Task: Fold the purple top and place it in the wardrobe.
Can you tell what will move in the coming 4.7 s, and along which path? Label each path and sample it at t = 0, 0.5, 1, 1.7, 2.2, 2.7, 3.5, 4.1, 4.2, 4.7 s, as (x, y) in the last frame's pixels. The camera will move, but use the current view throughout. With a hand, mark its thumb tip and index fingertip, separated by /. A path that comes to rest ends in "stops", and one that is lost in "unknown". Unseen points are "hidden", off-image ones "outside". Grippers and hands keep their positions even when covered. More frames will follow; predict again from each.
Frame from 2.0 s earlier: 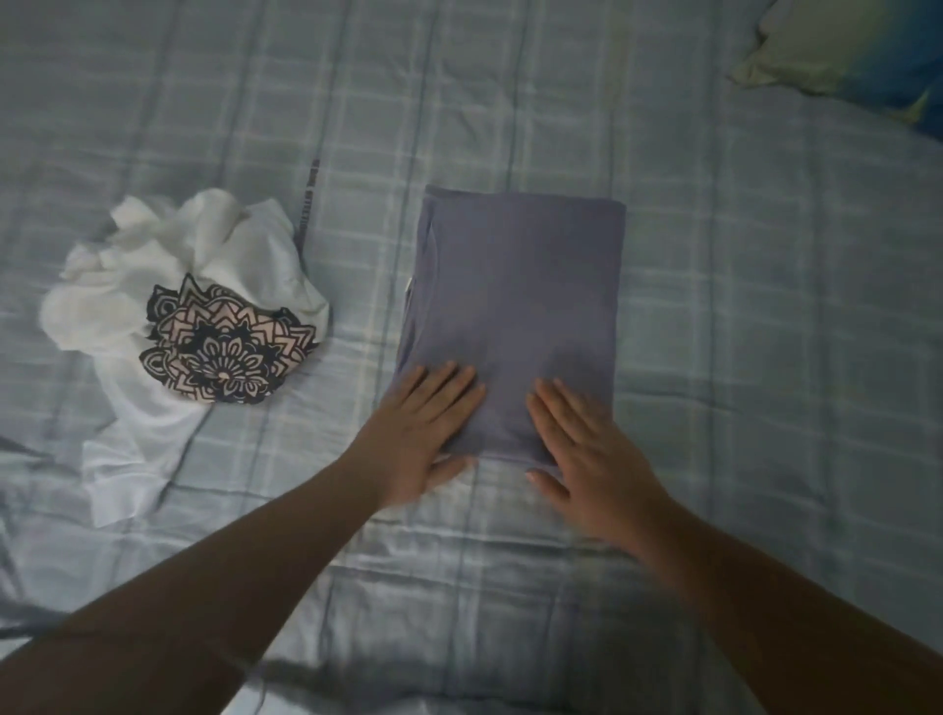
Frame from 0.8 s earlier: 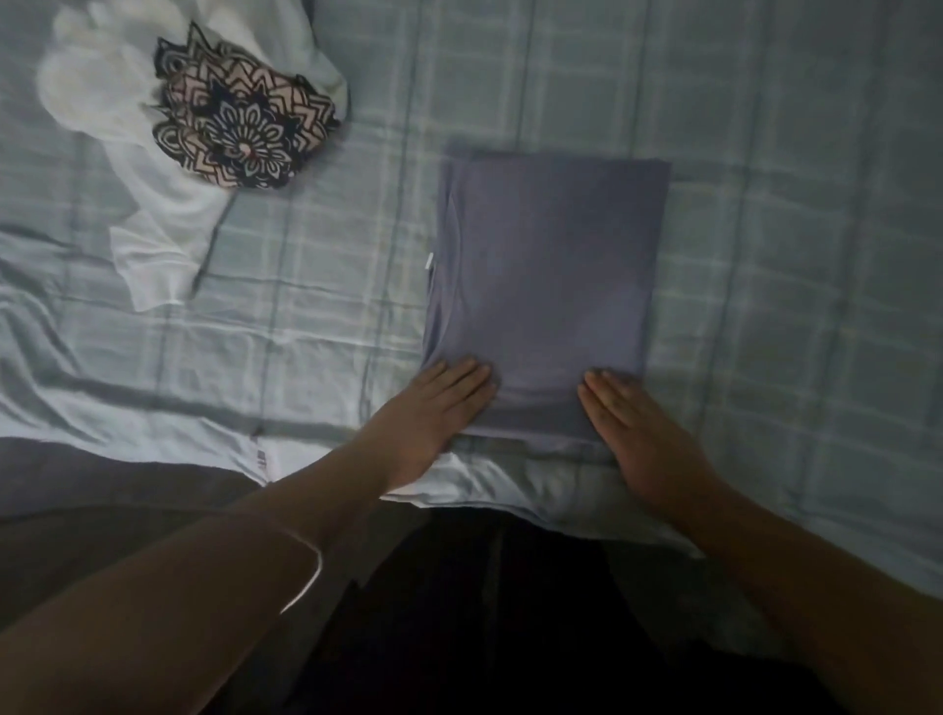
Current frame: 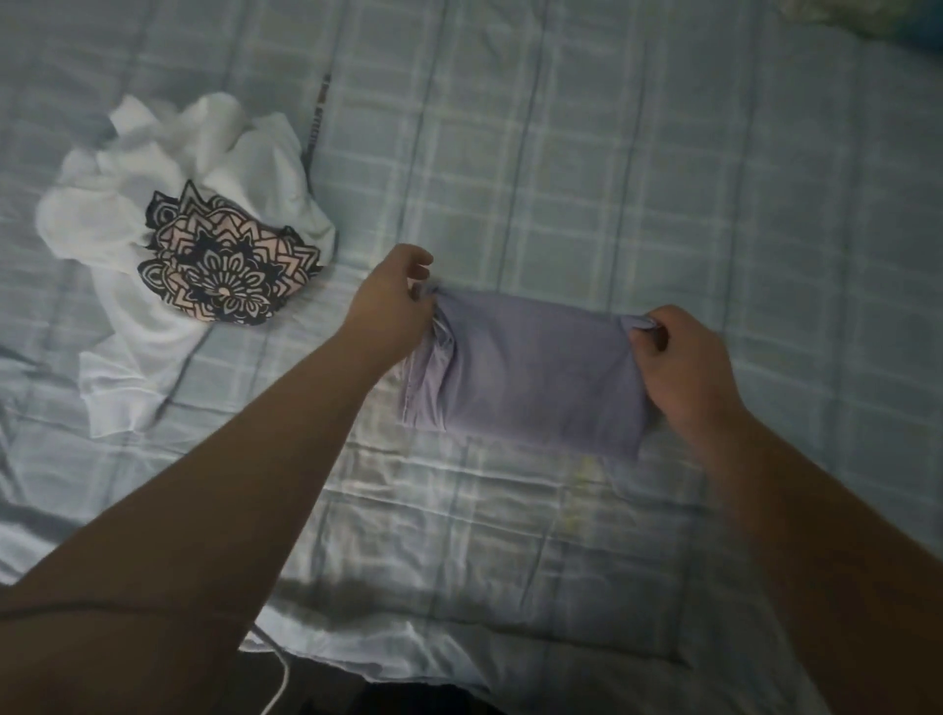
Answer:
left hand: (428, 292)/(429, 264) (493, 364)/(477, 310) (426, 334)/(395, 300) (437, 325)/(430, 353) unknown
right hand: (640, 326)/(645, 338) (566, 369)/(593, 323) (639, 365)/(645, 338) (640, 359)/(638, 382) unknown

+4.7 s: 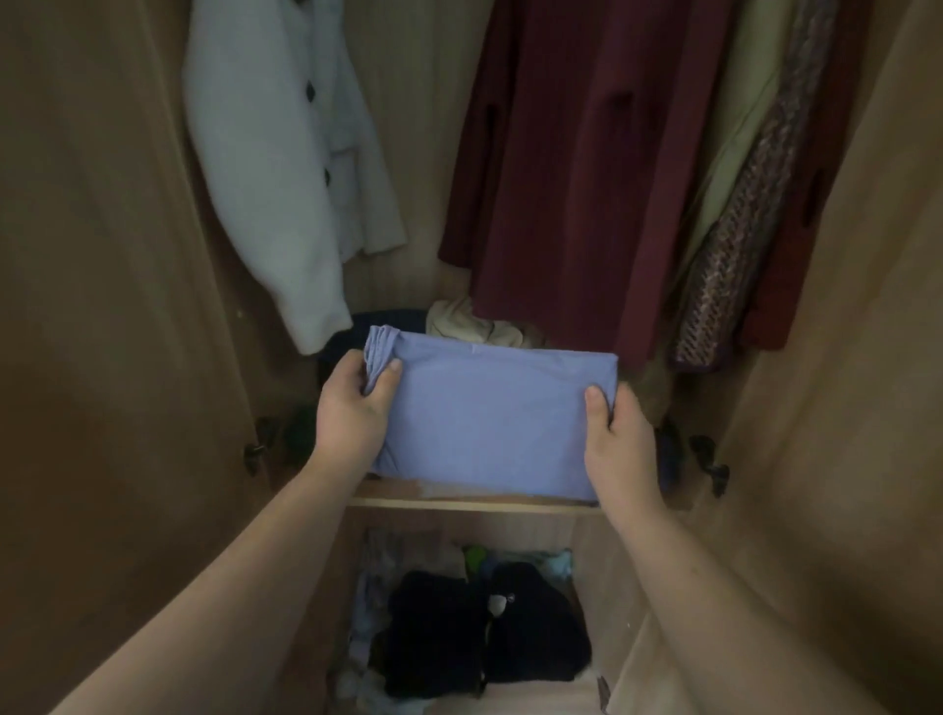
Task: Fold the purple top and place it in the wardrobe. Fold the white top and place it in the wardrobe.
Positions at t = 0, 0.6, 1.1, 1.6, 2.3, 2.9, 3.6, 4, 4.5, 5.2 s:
purple top: (492, 416) (477, 420) (476, 451) (473, 454) (473, 454) hidden hidden hidden hidden hidden
left hand: (393, 361)/(389, 383) (418, 389)/(413, 404) (425, 423)/(409, 431) (469, 465)/(463, 450) (570, 566)/(587, 524) unknown
right hand: (593, 386)/(588, 397) (535, 392)/(536, 408) (538, 423)/(546, 432) (489, 453)/(497, 440) (619, 587)/(647, 557) unknown

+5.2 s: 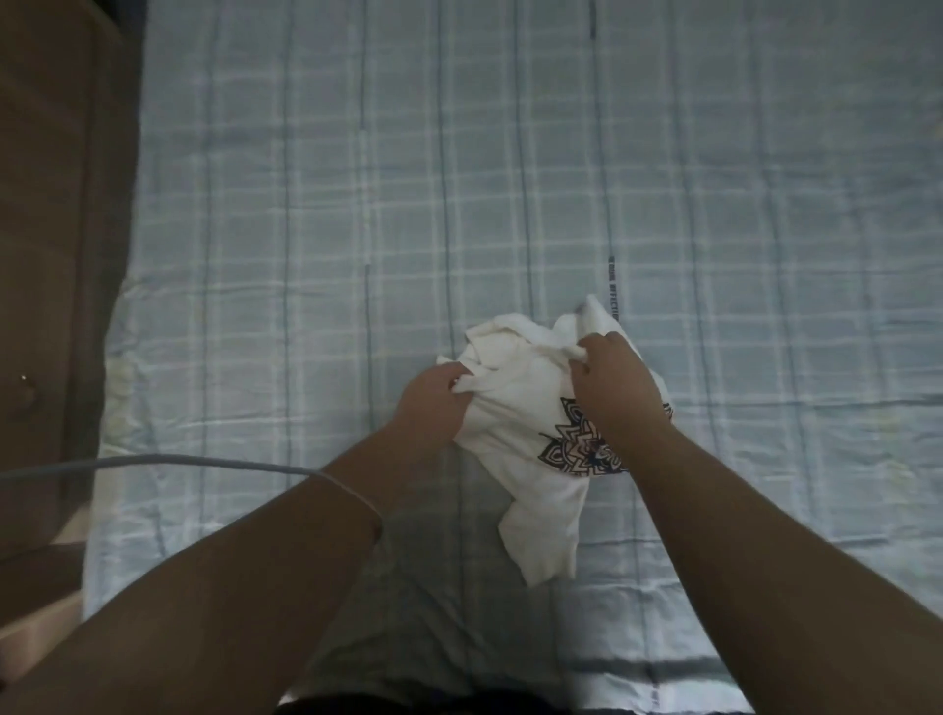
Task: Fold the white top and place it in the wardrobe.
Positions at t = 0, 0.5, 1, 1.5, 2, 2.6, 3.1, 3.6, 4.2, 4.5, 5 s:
white sweatshirt with mandala print: (538, 416) (507, 538) hidden hidden hidden hidden hidden hidden hidden hidden (719, 538)
left hand: (475, 386)/(472, 388) (431, 461)/(426, 435) unknown
right hand: (579, 352)/(581, 352) (561, 519)/(585, 568) unknown

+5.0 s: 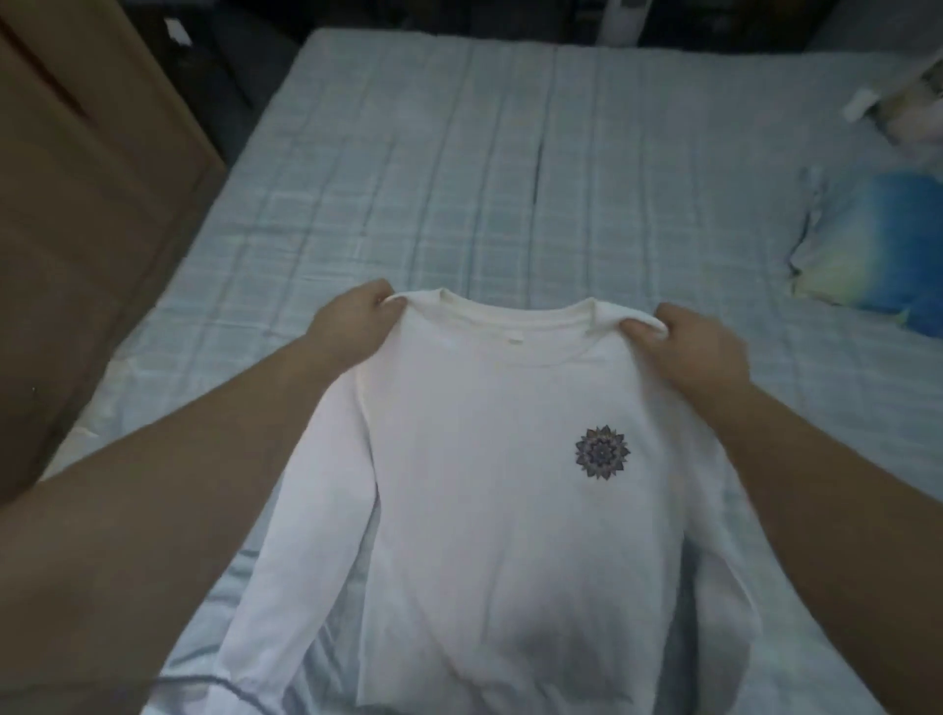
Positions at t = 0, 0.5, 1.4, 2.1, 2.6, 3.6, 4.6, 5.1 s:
white sweatshirt with mandala print: (523, 523) (508, 443) (506, 479) (505, 483) (504, 497) (468, 490) (347, 457) (308, 456)
left hand: (404, 298)/(391, 315) (441, 322)/(425, 323) (470, 390)/(465, 364) (379, 657)/(359, 639) (343, 671)/(339, 665) (231, 671)/(211, 660) (43, 561)/(46, 553) (55, 530)/(68, 529)
right hand: (628, 317)/(664, 341) (576, 324)/(600, 333) (551, 386)/(559, 360) (629, 675)/(637, 639) (655, 682)/(665, 681) (286, 619)/(272, 579) (138, 536)/(150, 488) (141, 502)/(135, 492)

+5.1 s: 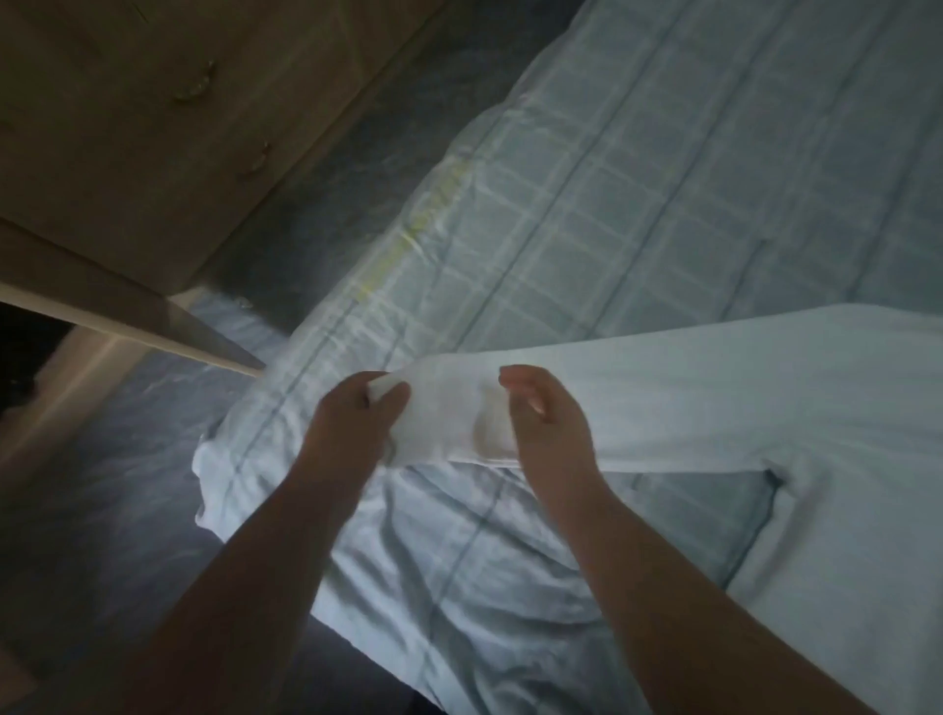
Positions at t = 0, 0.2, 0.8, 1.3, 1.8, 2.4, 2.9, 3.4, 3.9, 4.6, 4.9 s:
white sweatshirt with mandala print: (877, 486) outside outside outside outside outside outside outside outside outside outside
left hand: (408, 382)/(406, 381) (510, 363)/(573, 388) outside outside outside outside outside outside outside outside outside
right hand: (512, 395)/(499, 373) (672, 381)/(607, 385) outside outside outside outside outside outside outside outside outside

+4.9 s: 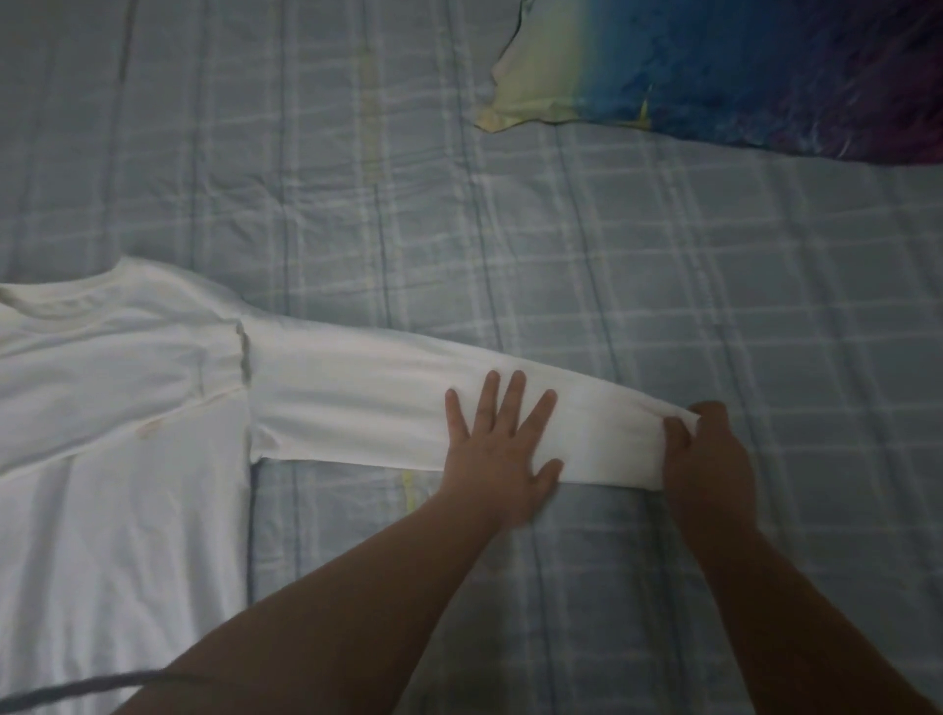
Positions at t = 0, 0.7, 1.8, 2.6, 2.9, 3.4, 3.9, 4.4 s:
white sweatshirt with mandala print: (118, 494) outside (3, 498) (28, 544) (28, 544) (4, 569) outside outside
left hand: (556, 458)/(545, 391) (177, 368)/(281, 369) outside outside outside outside outside outside
right hand: (675, 421)/(689, 420) (293, 441)/(301, 386) outside (5, 524)/(40, 469) outside/(180, 702) outside outside outside

